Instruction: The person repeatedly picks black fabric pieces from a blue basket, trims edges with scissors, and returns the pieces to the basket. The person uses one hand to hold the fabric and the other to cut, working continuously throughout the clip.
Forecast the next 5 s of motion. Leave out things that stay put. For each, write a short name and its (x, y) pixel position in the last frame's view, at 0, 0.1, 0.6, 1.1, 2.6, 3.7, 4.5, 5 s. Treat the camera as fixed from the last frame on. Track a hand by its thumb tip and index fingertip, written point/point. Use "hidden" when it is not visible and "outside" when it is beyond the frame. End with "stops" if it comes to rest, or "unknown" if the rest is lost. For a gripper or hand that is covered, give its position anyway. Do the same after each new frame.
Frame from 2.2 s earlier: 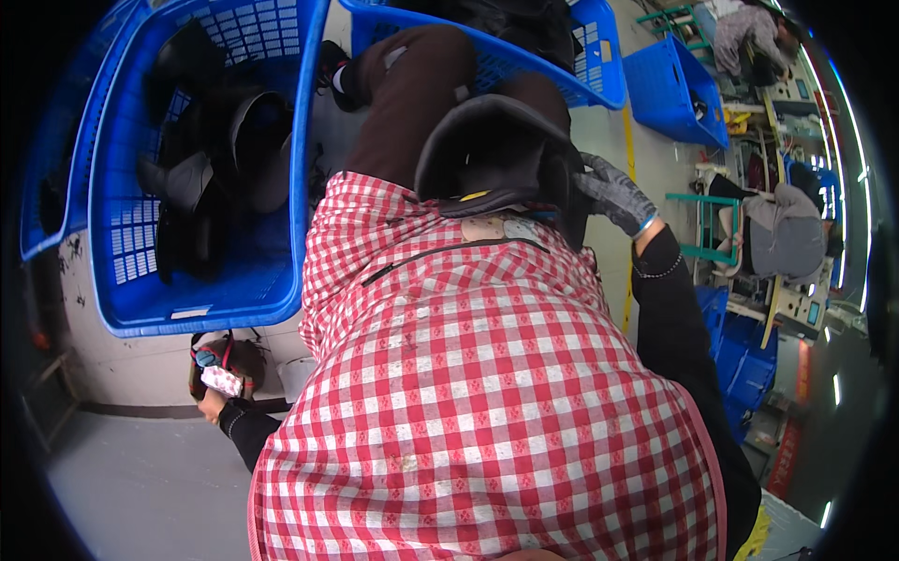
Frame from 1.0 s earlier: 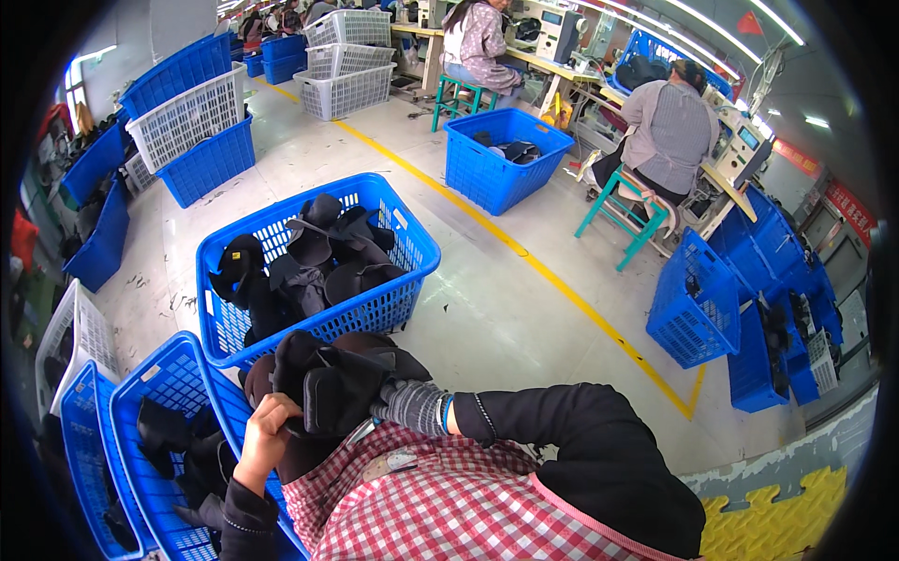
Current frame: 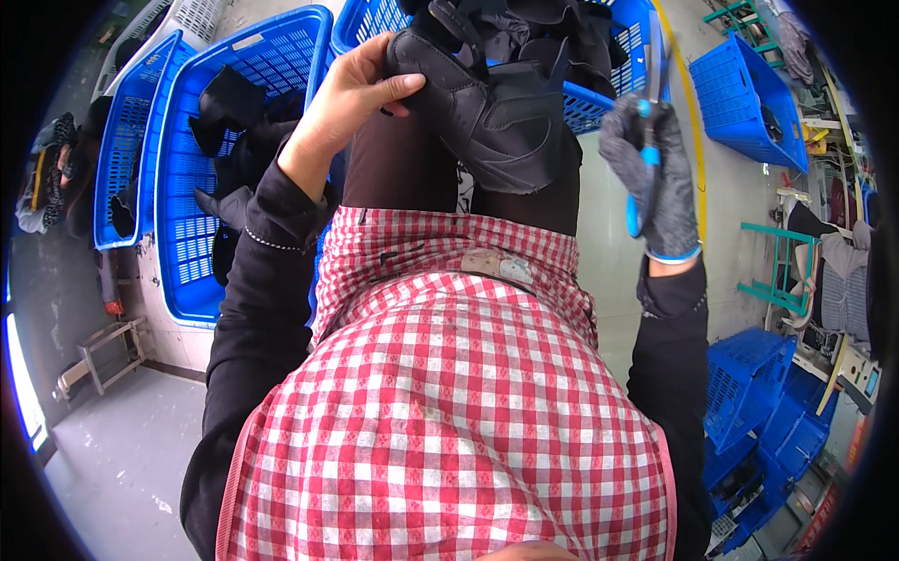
blue-handled scissors: (650, 119) (610, 115) (566, 110) (586, 103) (616, 188) (592, 139) (521, 107) (598, 93)
black fabric boot upper: (485, 109) (482, 113) (471, 115) (436, 54) (506, 126) (480, 100) (456, 153) (436, 139)
left hand: (419, 82)/(424, 51) (413, 83)/(422, 50) (404, 75)/(408, 46) (466, 124)/(456, 108) (552, 199)/(564, 148) (525, 200)/(533, 150) (396, 103)/(412, 80) (344, 50)/(364, 43)
right hand: (673, 118)/(628, 99) (623, 117)/(598, 90) (517, 139)/(541, 94) (552, 118)/(561, 99) (620, 209)/(623, 179) (549, 152)/(542, 138) (494, 162)/(502, 101) (557, 115)/(565, 92)

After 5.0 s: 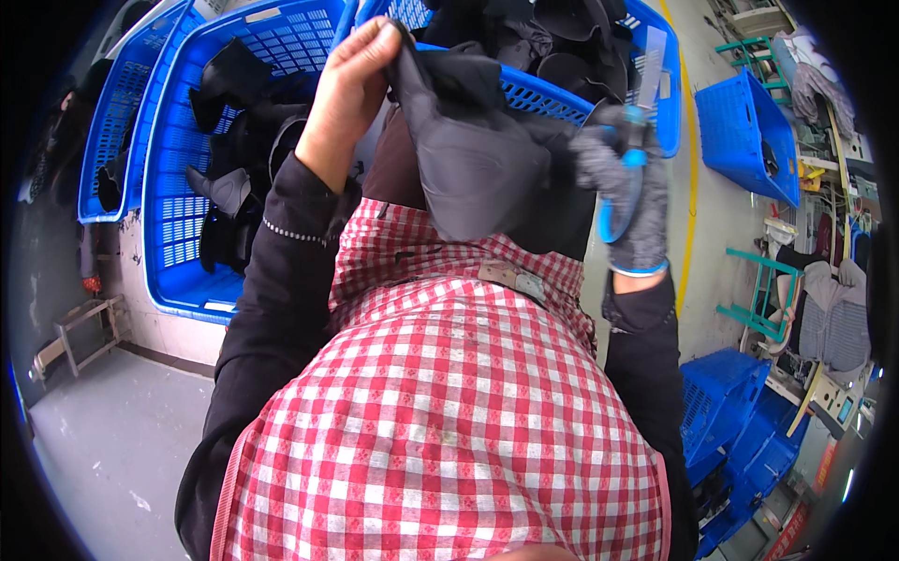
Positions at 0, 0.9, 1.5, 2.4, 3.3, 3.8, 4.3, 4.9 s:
blue-handled scissors: (636, 129) (609, 95) (640, 150) (659, 181) (669, 175) (667, 184) (690, 120) (625, 110)
black fabric boot upper: (471, 147) (397, 87) (515, 88) (450, 128) (472, 113) (494, 105) (231, 129) (231, 129)
black fabric boot upper: (565, 25) (565, 25) (565, 25) (565, 25) (565, 25) (565, 25) (565, 25) outside
left hand: (389, 38)/(410, 34) (428, 31)/(449, 53) (426, 164)/(430, 157) (389, 180)/(377, 144) (415, 172)/(422, 135) (452, 149)/(441, 113) (235, 58)/(210, 50) (609, 19)/outside
right hand: (596, 144)/(603, 121) (554, 110)/(580, 79) (571, 159)/(609, 127) (600, 164)/(618, 130) (605, 169)/(633, 147) (630, 172)/(642, 161) (676, 110)/(663, 101) (609, 108)/(592, 108)

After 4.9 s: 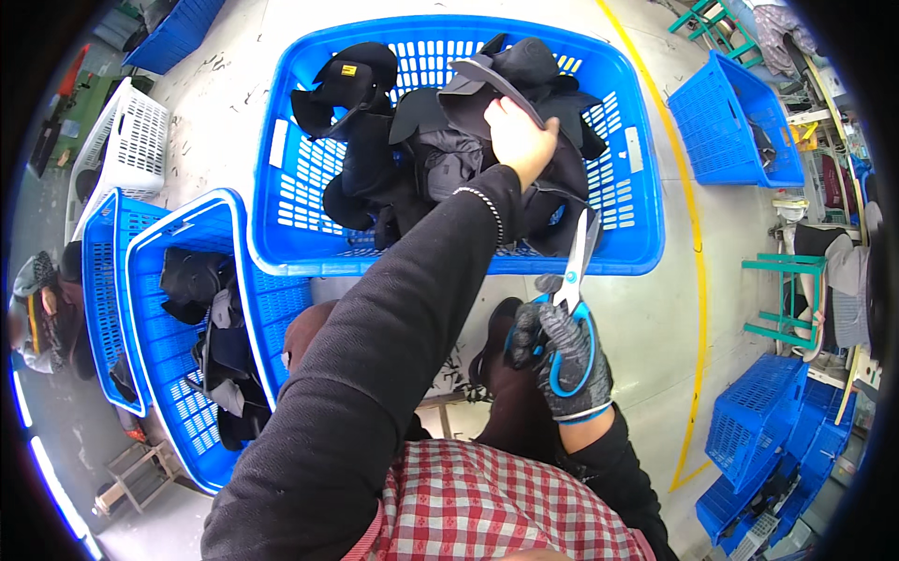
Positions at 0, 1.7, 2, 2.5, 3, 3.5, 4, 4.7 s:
blue-handled scissors: (572, 288) (492, 320) (517, 308) (555, 331) (528, 330) (581, 301) (605, 348) (554, 370)
black fabric boot upper: (485, 105) (418, 368) (430, 393) (437, 400) (449, 370) (476, 350) (501, 329) (455, 288)
left hand: (553, 121)/(508, 105) (321, 301)/(296, 270) (433, 413)/(434, 404) (370, 406)/(359, 405) (449, 400)/(458, 400) (464, 440)/(452, 430) (485, 434)/(507, 402) (484, 396)/(491, 379)
right hand: (550, 304)/(540, 290) (453, 348)/(472, 307) (472, 352)/(497, 307) (504, 369)/(528, 313) (501, 364)/(529, 321) (533, 325)/(550, 289) (554, 365)/(573, 342) (516, 389)/(539, 351)

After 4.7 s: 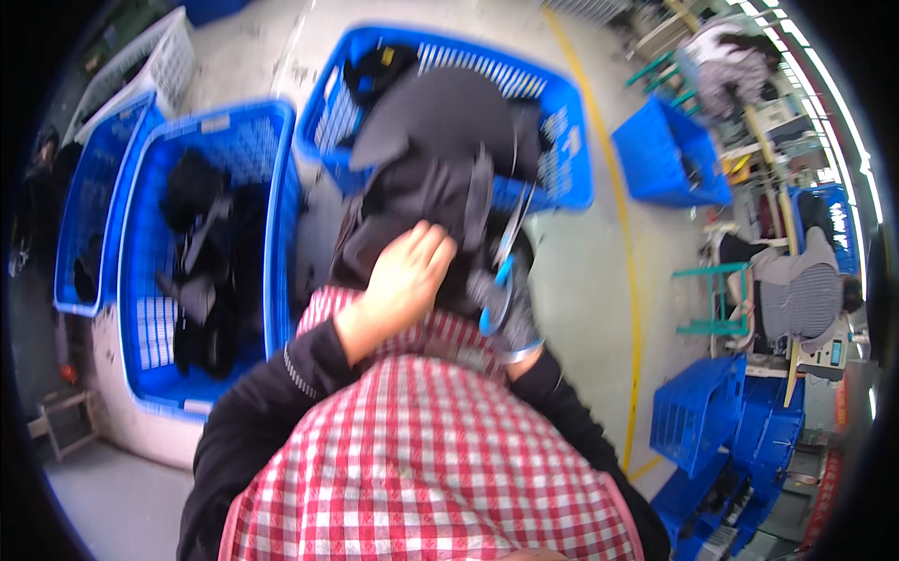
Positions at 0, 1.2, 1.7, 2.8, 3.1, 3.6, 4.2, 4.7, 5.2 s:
blue-handled scissors: (504, 259) (508, 278) (518, 287) (500, 279) (493, 278) (490, 283) (547, 169) (464, 230) (488, 228)
black fabric boot upper: (428, 175) (426, 221) (435, 225) (446, 231) (437, 225) (440, 230) (426, 237) (437, 310) (436, 312)
left hand: (444, 272)/(453, 251) (425, 293)/(431, 282) (434, 282)/(438, 270) (442, 274)/(445, 271) (439, 274)/(443, 272) (449, 265)/(450, 263) (359, 204)/(358, 184) (365, 257)/(363, 251) (420, 253)/(421, 236)
right hand: (471, 275)/(491, 245) (512, 274)/(493, 276) (530, 301)/(520, 277) (517, 279)/(502, 265) (513, 283)/(501, 264) (503, 287)/(492, 268) (526, 186)/(521, 169) (455, 266)/(448, 239) (478, 254)/(468, 233)

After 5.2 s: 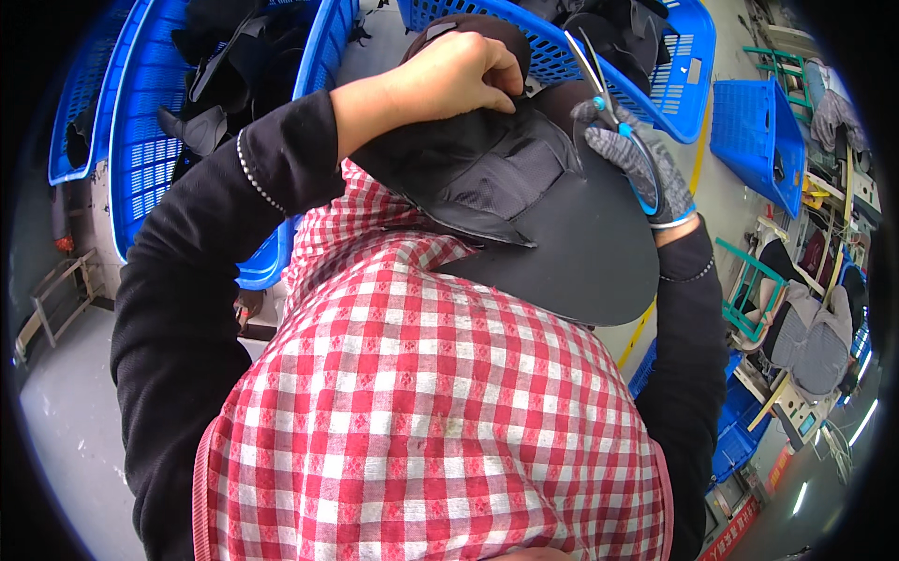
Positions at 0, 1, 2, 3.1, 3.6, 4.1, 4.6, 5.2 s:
blue-handled scissors: (608, 112) (608, 106) (597, 106) (648, 136) (555, 126) (559, 130) (574, 132) (587, 177)
black fabric boot upper: (506, 189) (521, 194) (522, 198) (455, 8) (483, 56) (458, 61) (506, 29) (525, 56)
left hand: (508, 108)/(514, 87) (516, 95)/(522, 89) (511, 40)/(503, 44) (499, 118)/(543, 61) (459, 59)/outside (448, 69)/outside (500, 55)/outside (519, 35)/outside
right hand: (586, 139)/(579, 108) (638, 109)/(606, 75) (621, 115)/(604, 84) (649, 134)/(630, 121) (506, 144)/(544, 111) (506, 138)/(546, 112) (527, 123)/(558, 108) (562, 195)/(572, 163)

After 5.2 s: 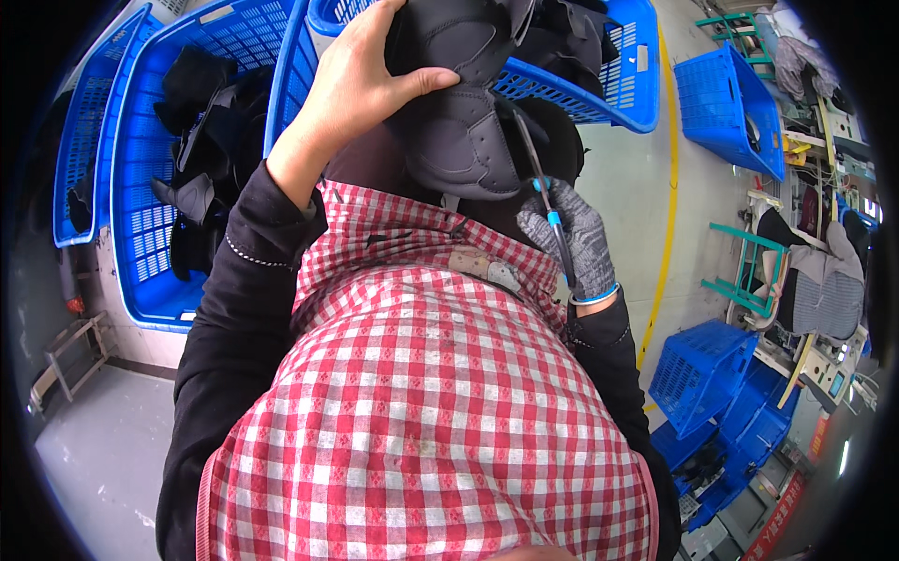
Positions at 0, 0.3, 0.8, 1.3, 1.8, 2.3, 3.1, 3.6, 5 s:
blue-handled scissors: (544, 196) (529, 188) (532, 180) (533, 185) (529, 189) (531, 184) (643, 208) (597, 117) (531, 183)
black fabric boot upper: (457, 98) (447, 97) (452, 95) (455, 100) (458, 102) (457, 109) (398, 88) (446, 138) (446, 119)
left hand: (446, 80)/outside (437, 83)/(389, 1) (443, 74)/outside (450, 79)/outside (453, 81)/outside (452, 84)/outside outside (412, 128)/(467, 58) (432, 97)/(471, 61)
right hand: (523, 219)/(528, 186) (501, 212)/(502, 178) (499, 202)/(505, 163) (503, 205)/(508, 169) (504, 199)/(509, 168) (508, 204)/(511, 172) (636, 183)/(582, 186) (558, 127)/(568, 99) (534, 193)/(511, 182)

